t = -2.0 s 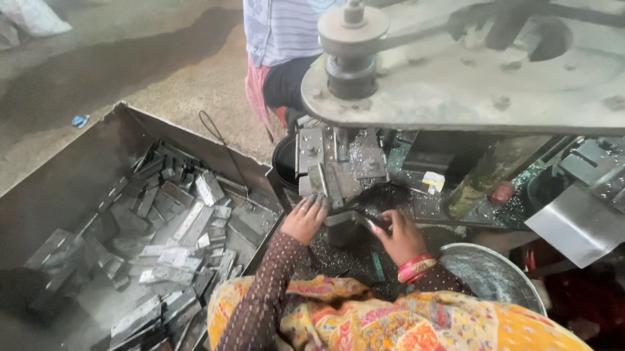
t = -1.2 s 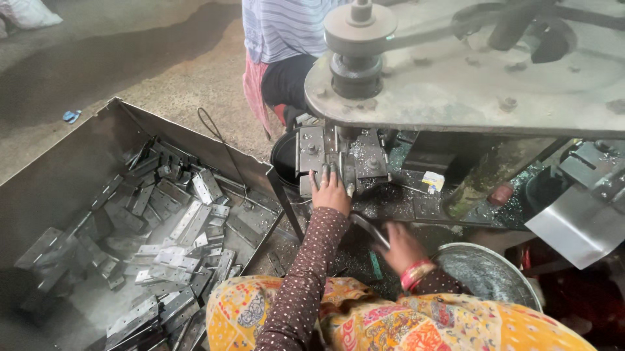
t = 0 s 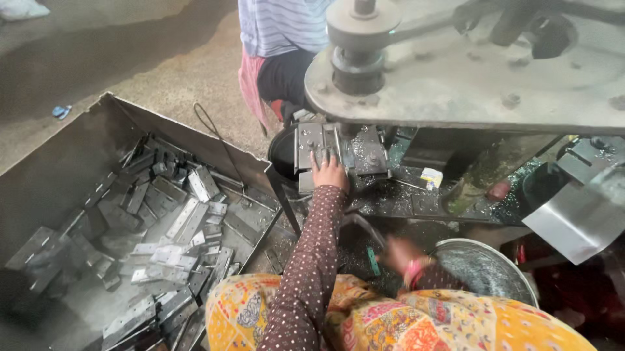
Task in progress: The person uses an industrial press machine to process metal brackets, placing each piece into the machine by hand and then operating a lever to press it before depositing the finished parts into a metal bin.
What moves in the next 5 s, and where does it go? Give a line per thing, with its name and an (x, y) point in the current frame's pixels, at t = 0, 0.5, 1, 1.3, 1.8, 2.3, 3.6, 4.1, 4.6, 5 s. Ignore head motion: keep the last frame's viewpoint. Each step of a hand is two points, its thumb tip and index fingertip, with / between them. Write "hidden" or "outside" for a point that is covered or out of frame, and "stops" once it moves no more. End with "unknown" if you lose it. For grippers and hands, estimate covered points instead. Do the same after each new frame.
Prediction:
perforated metal hinge bracket: (331, 149) (327, 146) (333, 162) (348, 182) (318, 163) (327, 174) (332, 158) (331, 155) (326, 150) (299, 197)
left hand: (342, 170)/(339, 165) (335, 166)/(333, 159) (342, 182)/(337, 178) (341, 204)/(341, 195) (343, 175)/(342, 163) (326, 199)/(325, 184) (342, 184)/(337, 177) (340, 184)/(339, 175) (332, 170)/(331, 167) (305, 205)/(299, 195)
right hand: (379, 257)/(390, 247) (376, 257)/(391, 249) (378, 231)/(393, 219) (381, 220)/(397, 206) (381, 219)/(396, 206) (381, 221)/(394, 209) (379, 259)/(390, 252) (379, 266)/(389, 261) (376, 268)/(386, 265) (383, 242)/(393, 238)

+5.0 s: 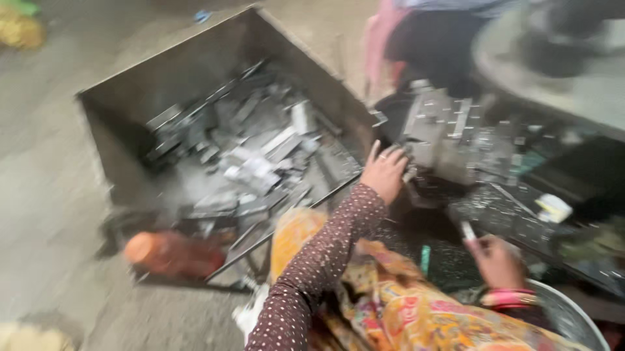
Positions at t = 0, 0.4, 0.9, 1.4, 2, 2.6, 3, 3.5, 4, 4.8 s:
bent metal press lever: (451, 210) (444, 203) (450, 202) (445, 208) (455, 206) (459, 209) (463, 213) (450, 225) (454, 224) (451, 220)
perforated metal hinge bracket: (398, 161) (244, 180) (254, 179) stops
perforated metal hinge bracket: hidden hidden (274, 170) (338, 132) (382, 104) (447, 169) (455, 152) (457, 149) (458, 139) (460, 125)
left hand: (405, 171)/(402, 158) (266, 185)/(238, 178) (277, 178)/(269, 169) (354, 123)/(336, 132) (388, 134)/(381, 126) (443, 202)/(444, 172) (457, 178)/(454, 161) (455, 177)/(454, 157) (461, 169)/(465, 146) (459, 163)/(451, 157)
right hand: (467, 241)/(480, 243) (472, 229)/(488, 224) (475, 230)/(490, 223) (466, 235)/(483, 228) (470, 233)/(487, 227) (473, 234)/(489, 228) (470, 237)/(490, 230) (454, 260)/(464, 258) (461, 263)/(471, 263) (454, 265)/(471, 258)

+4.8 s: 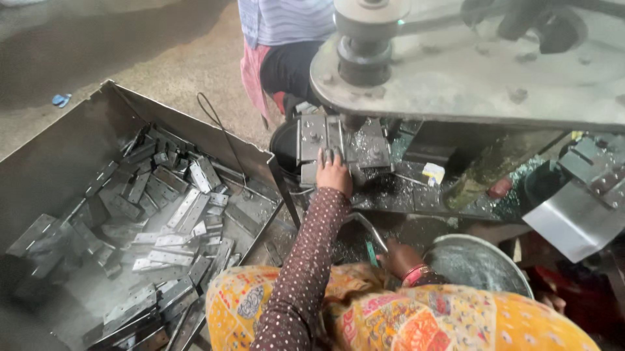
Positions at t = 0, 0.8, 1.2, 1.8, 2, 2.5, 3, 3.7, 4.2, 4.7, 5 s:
bent metal press lever: (363, 220) (363, 215) (363, 216) (357, 210) (360, 207) (363, 221) (362, 213) (365, 225) (366, 220) (357, 216) (358, 213)
perforated metal hinge bracket: (335, 141) (340, 152) (353, 185) (321, 168) (331, 168) (341, 159) (336, 150) (336, 143) (338, 132) (233, 213) (181, 258)
left hand: (346, 173)/(340, 169) (347, 179)/(343, 170) (341, 192)/(341, 187) (309, 182)/(307, 164) (339, 192)/(325, 174) (349, 183)/(342, 169) (343, 169)/(339, 161) (346, 168)/(342, 159) (344, 155)/(342, 151) (261, 215)/(259, 205) (205, 272)/(189, 256)
right hand: (380, 258)/(391, 246) (382, 225)/(397, 215) (381, 223)/(397, 211) (374, 230)/(392, 214) (371, 238)/(387, 224) (380, 254)/(389, 249) (377, 244)/(385, 236) (379, 258)/(389, 253) (380, 252)/(390, 249) (382, 230)/(396, 221) (384, 226)/(397, 218)

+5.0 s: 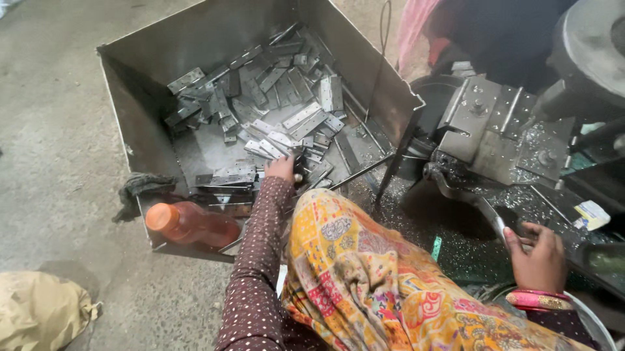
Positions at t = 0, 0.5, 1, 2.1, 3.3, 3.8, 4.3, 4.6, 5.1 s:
bent metal press lever: (480, 203) (489, 203) (483, 200) (491, 203) (491, 208) (477, 214) (479, 220) (473, 211) (480, 209)
perforated metal hinge bracket: hidden (302, 160) (360, 131) (485, 144) (507, 145) (506, 136) (498, 134) (493, 134) (503, 123)
left hand: (299, 178)/(292, 158) (299, 161)/(301, 153) (347, 142)/(359, 123) (449, 146)/(462, 132) (498, 180)/(501, 152) (494, 173)/(493, 155) (491, 168)/(488, 155) (486, 167)/(483, 152) (495, 161)/(495, 144)
right hand: (506, 231)/(527, 231) (514, 235)/(533, 234) (497, 228)/(516, 224) (501, 231)/(521, 227) (493, 238)/(508, 234) (471, 260)/(488, 260) (481, 255)/(496, 248) (471, 249)/(486, 250) (475, 245)/(494, 244)

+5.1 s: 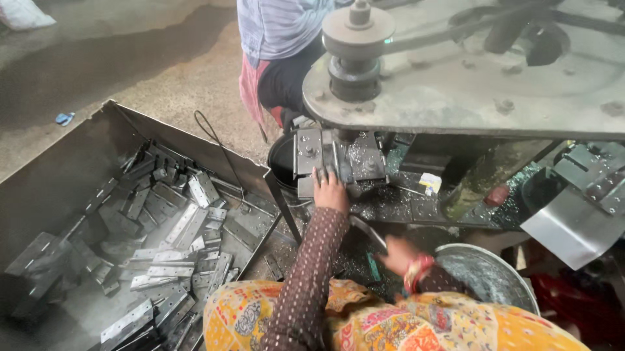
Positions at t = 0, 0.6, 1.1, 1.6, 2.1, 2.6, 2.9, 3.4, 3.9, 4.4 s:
perforated metal hinge bracket: (330, 161) (330, 150) (329, 151) (350, 193) (314, 178) (340, 184) (339, 178) (335, 169) stops
left hand: (342, 189)/(336, 176) (339, 177)/(336, 174) (335, 174)/(335, 170) (344, 210)/(341, 198) (336, 187)/(331, 171) (345, 204)/(338, 188) (349, 205)/(339, 186) (341, 190)/(336, 173) (345, 189)/(339, 179) (340, 194)/(339, 185)
right hand: (374, 256)/(387, 246) (377, 255)/(390, 248) (376, 245)/(390, 238) (383, 226)/(396, 212) (384, 225)/(393, 217) (376, 237)/(388, 227) (383, 268)/(390, 245) (381, 260)/(388, 254) stops

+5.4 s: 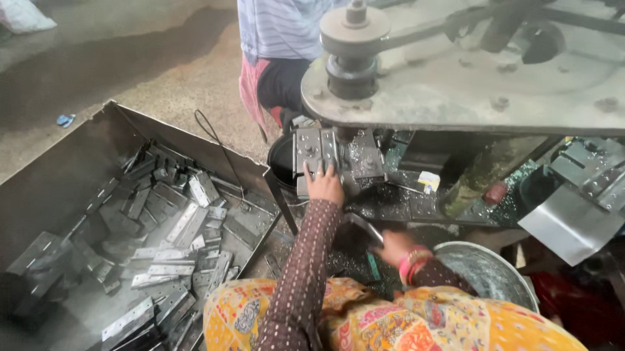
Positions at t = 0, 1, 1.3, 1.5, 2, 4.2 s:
perforated metal hinge bracket: (328, 150) (162, 302) hidden hidden hidden hidden
left hand: (336, 183)/(334, 176) (176, 307)/(168, 298) (201, 298)/(177, 290) (191, 286)/(183, 287) (212, 252)/(212, 235) outside
right hand: (372, 252)/(386, 244) (380, 235)/(391, 232) (383, 235)/(393, 231) (383, 239)/(391, 232) (378, 247)/(386, 236) unknown

